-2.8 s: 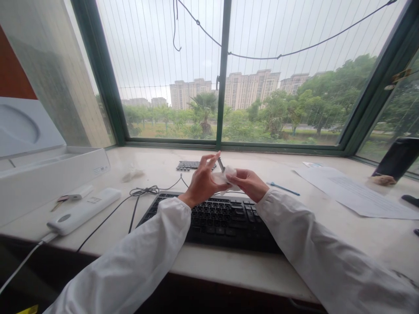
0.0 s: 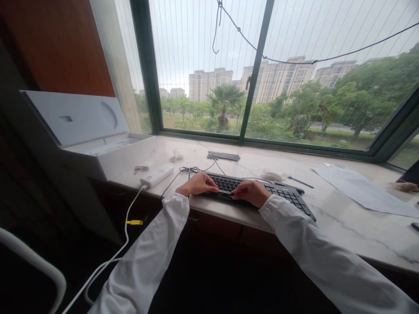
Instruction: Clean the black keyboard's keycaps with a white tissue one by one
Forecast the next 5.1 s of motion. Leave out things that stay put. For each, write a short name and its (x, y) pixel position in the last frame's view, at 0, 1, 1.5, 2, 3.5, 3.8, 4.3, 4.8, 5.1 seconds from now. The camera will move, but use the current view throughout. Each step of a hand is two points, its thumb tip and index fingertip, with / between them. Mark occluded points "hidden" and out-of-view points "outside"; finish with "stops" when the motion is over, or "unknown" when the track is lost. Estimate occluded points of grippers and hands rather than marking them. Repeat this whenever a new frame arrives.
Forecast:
right hand: (231, 198)/(233, 194) (234, 195)/(231, 194) (232, 197)/(231, 195) (232, 197)/(231, 195) (236, 196)/(231, 200) (239, 196)/(233, 196) stops

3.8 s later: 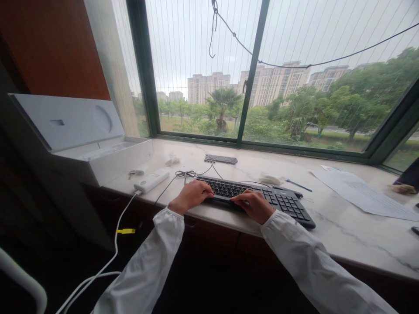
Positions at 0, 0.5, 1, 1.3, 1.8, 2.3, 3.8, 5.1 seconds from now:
left hand: (213, 195)/(213, 195) (212, 196)/(220, 199) (213, 199)/(219, 199) (218, 199)/(218, 198) (219, 200)/(221, 197) (220, 198)/(222, 200) (205, 200)/(214, 197) (206, 198)/(216, 195)
right hand: (236, 200)/(229, 200) (237, 203)/(229, 202) (237, 204)/(230, 201) (236, 202)/(230, 200) (236, 201)/(228, 200) (237, 202)/(232, 206) (229, 207)/(225, 201) (234, 206)/(230, 200)

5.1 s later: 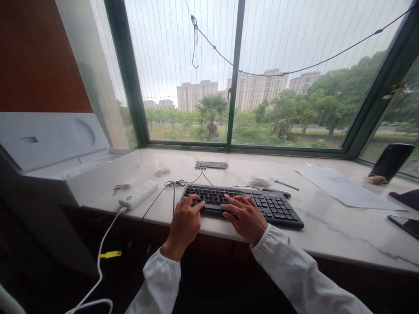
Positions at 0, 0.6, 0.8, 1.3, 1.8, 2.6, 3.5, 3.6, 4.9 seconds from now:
white tissue: (261, 182) (261, 182) (261, 182) (261, 182) (261, 182) (261, 182) (246, 170) stops
small black keycap: hidden hidden hidden (206, 167) (238, 166) (240, 169) stops
left hand: (196, 209)/(206, 204) (188, 206)/(196, 210) (186, 206)/(194, 210) (182, 207)/(190, 211) (199, 193)/(208, 196) (242, 171)/(243, 169) (247, 172)/(245, 169) (247, 172)/(243, 166) (244, 172)/(243, 166)
right hand: (224, 214)/(221, 208) (222, 176)/(222, 177) (213, 169)/(214, 169) (206, 167)/(207, 167) (236, 166)/(238, 168) (247, 166)/(246, 173) (244, 169)/(243, 169) stops

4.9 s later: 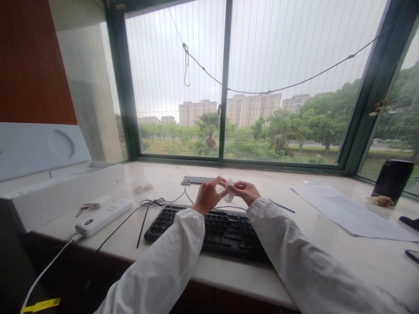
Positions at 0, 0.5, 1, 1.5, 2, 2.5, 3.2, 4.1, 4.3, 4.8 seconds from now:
white tissue: (229, 190) (229, 189) (231, 189) (233, 189) (230, 190) (230, 190) (233, 190) (235, 204) stops

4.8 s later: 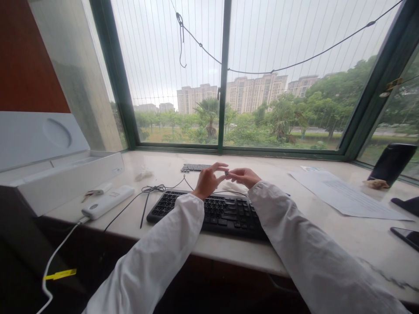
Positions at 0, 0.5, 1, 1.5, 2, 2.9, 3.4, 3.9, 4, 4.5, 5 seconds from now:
small black keycap: (227, 173) (214, 175) (165, 213) (169, 214) (171, 216) (172, 214) (172, 217) (173, 215) stops
left hand: (229, 176)/(227, 166) (216, 179)/(217, 174) (166, 216)/(168, 211) (170, 218)/(173, 213) (171, 219)/(173, 212) (171, 219)/(173, 212) (169, 217)/(173, 214) (170, 215)/(174, 212) stops
right hand: (227, 174)/(226, 177) (221, 179)/(221, 182) (211, 192)/(212, 194) (185, 212)/(185, 214) (177, 213)/(175, 215) stops

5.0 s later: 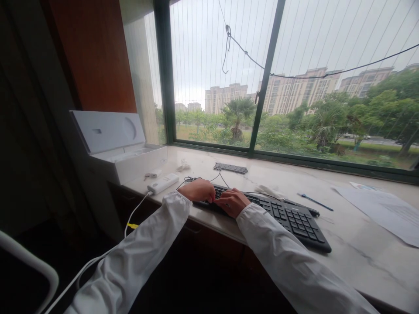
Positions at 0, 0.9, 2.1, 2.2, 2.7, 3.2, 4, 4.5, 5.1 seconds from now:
left hand: (210, 201)/(213, 201) (210, 201)/(212, 201) (211, 203)/(213, 201) (211, 203)/(212, 200) (211, 201)/(211, 200) (211, 202)/(210, 200) (211, 203)/(211, 201) (212, 204)/(212, 202) (195, 196)/(199, 196)

